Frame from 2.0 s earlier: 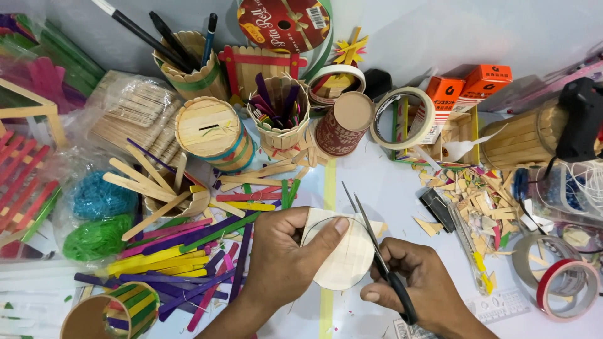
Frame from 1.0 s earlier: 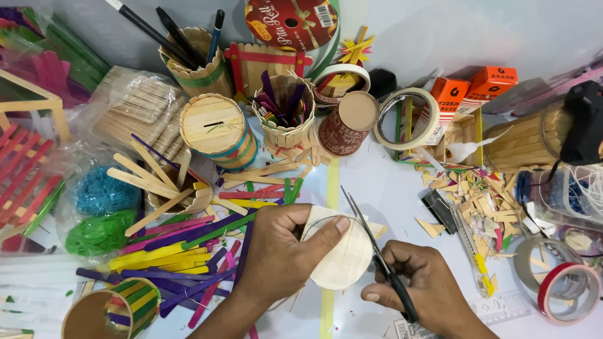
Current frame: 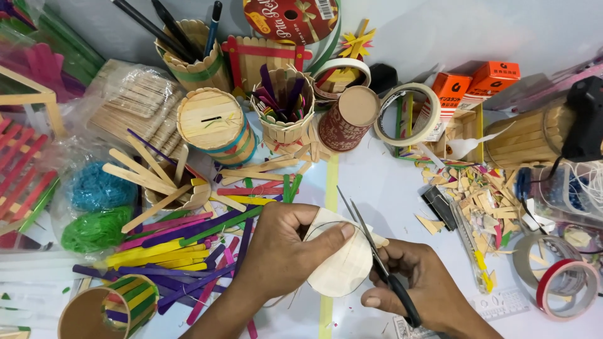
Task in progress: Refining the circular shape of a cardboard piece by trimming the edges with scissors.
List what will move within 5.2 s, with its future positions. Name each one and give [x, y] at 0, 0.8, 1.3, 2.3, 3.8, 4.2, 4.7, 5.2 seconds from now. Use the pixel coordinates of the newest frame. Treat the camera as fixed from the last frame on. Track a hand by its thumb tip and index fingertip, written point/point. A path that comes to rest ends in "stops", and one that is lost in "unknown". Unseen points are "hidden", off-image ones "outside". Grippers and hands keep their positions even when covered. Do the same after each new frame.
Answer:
round pale wooden disc: [338, 258] [337, 257] [336, 240] [330, 246] [339, 253] [344, 263] [326, 236] [312, 216]
black-handled scissors: [378, 261] [377, 259] [375, 252] [370, 257] [411, 254] [435, 267] [456, 231] [539, 284]
curved wooden offcut strip: hidden hidden hidden hidden [368, 224] [384, 252] [471, 252] [471, 252]
left hand: [351, 227]/[306, 250] [348, 226]/[304, 251] [356, 223]/[335, 247] [350, 231]/[325, 255] [355, 247]/[357, 240] [363, 261]/[375, 246] [369, 241]/[373, 201] [439, 253]/[426, 253]
right hand: [362, 295]/[382, 283] [361, 292]/[393, 282] [352, 280]/[384, 271] [353, 290]/[370, 274] [450, 294]/[383, 299] [499, 324]/[402, 310] [414, 260]/[416, 234] [584, 295]/[463, 260]

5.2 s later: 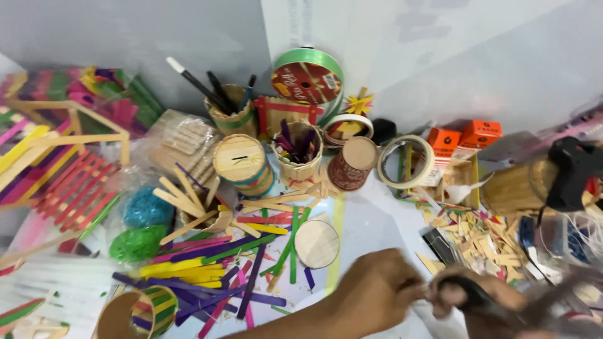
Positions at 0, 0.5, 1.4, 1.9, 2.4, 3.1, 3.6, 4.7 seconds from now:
round pale wooden disc: [317, 244] [317, 244] [371, 264] [372, 255] [345, 244] [347, 249] stops
black-handled scissors: [509, 318] [519, 319] [433, 264] [423, 262] [385, 275] [380, 278] stops
left hand: [428, 289]/[418, 289] [366, 239]/[373, 226] [366, 237]/[362, 214] [383, 241]/[384, 233] [363, 235]/[358, 239] [366, 241]/[357, 250] [365, 242]/[355, 254] [364, 239]/[357, 248]
right hand: [542, 327]/[446, 295] [495, 307]/[452, 301] [389, 273]/[398, 265] [380, 272]/[395, 260] [361, 299]/[367, 291] [360, 304]/[368, 302] [359, 303]/[368, 302] [360, 303]/[380, 309]

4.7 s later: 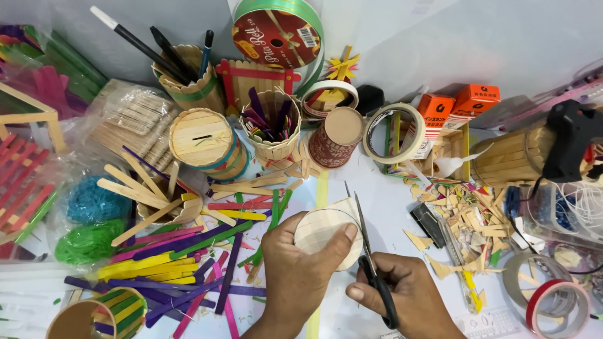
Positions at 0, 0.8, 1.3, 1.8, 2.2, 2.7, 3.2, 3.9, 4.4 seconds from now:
round pale wooden disc: [328, 239] [327, 240] [330, 242] [338, 248] [337, 248] stops
left hand: [351, 225]/[343, 234] [352, 228]/[342, 238] [356, 233]/[346, 237] [364, 238]/[353, 247] [363, 239]/[351, 245] [363, 239]/[346, 249] [363, 243]/[346, 253] [362, 242]/[345, 253] [361, 243]/[345, 248]
right hand: [347, 288]/[367, 293] [350, 291]/[376, 296] [351, 292]/[370, 295] [359, 297]/[365, 292] [357, 296]/[372, 296] [354, 296]/[373, 297] [353, 298]/[363, 292] [352, 297]/[373, 299] [352, 298]/[378, 302]

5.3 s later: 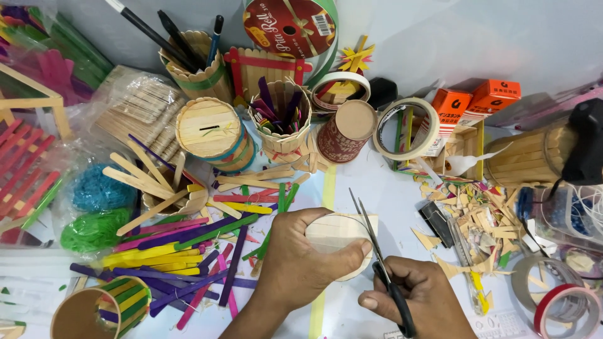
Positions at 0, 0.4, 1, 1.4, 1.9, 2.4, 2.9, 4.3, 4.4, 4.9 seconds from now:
round pale wooden disc: [339, 246] [339, 245] [342, 232] [340, 232] [345, 235] [343, 235] [343, 236] [343, 240] stops
left hand: [367, 242]/[349, 248] [366, 241]/[346, 248] [362, 228]/[356, 247] [364, 230]/[346, 255] [371, 235]/[356, 260] [369, 234]/[349, 261] [368, 235]/[348, 260] [366, 230]/[347, 260] [370, 232]/[355, 258] [368, 234]/[358, 253]
right hand: [359, 296]/[391, 302] [358, 293]/[391, 301] [351, 283]/[370, 284] [349, 285]/[364, 286] [359, 291]/[368, 291] [358, 289]/[373, 293] [358, 288]/[376, 296] [361, 297]/[367, 286] [364, 297]/[364, 281] [360, 293]/[374, 294]

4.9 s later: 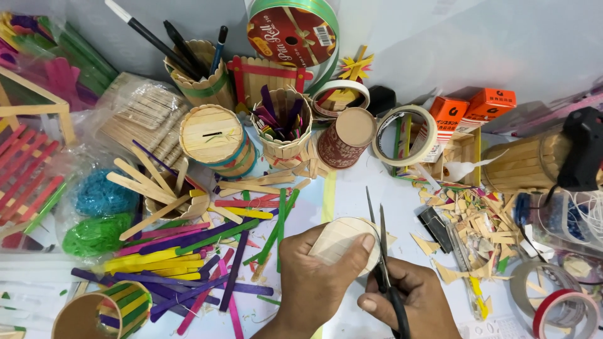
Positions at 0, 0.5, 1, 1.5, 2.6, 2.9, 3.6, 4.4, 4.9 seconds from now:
left hand: [368, 238]/[359, 257] [367, 237]/[355, 257] [367, 235]/[348, 264] [366, 237]/[355, 256] [371, 241]/[353, 263] [371, 241]/[347, 265] [365, 235]/[348, 261] [369, 243]/[343, 269] [367, 243]/[340, 267]

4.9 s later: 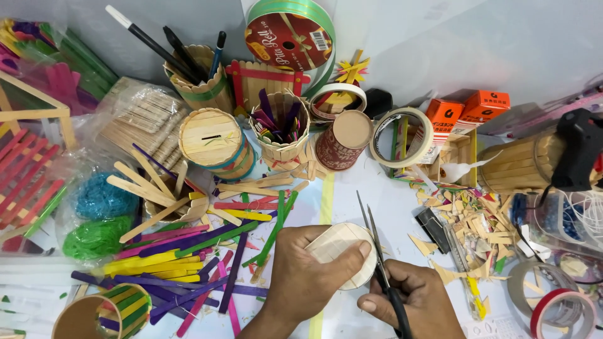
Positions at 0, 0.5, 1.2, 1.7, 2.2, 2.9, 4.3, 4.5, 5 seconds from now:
round pale wooden disc: [342, 255] [339, 256] [338, 254] [344, 265] [341, 263] [338, 258] [338, 268] stops
right hand: [360, 299]/[380, 301] [359, 298]/[383, 302] [356, 298]/[377, 300] [359, 305]/[365, 297] [358, 302]/[381, 304] [356, 299]/[381, 302] [356, 305]/[380, 306] [356, 304]/[381, 307] [355, 304]/[385, 308]

